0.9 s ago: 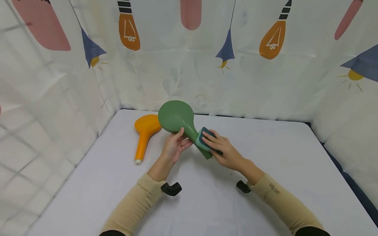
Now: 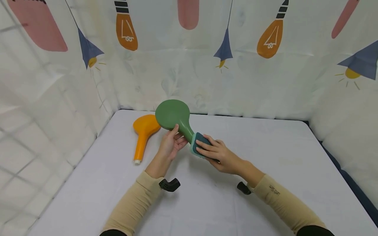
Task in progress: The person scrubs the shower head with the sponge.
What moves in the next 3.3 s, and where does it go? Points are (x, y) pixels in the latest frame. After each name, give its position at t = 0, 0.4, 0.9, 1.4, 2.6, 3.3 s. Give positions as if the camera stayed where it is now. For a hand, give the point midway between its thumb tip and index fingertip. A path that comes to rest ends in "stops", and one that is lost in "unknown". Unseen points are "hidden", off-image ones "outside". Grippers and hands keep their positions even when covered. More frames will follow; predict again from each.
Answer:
green shower head: (179, 123) (177, 123) (180, 125) (182, 129) (178, 132) hidden
teal scrub sponge: (201, 145) (205, 150) (215, 144) (231, 131) (274, 129) hidden
left hand: (174, 126) (176, 128) (177, 130) (174, 134) (164, 132) unknown
right hand: (195, 155) (199, 161) (209, 153) (224, 137) (267, 127) unknown

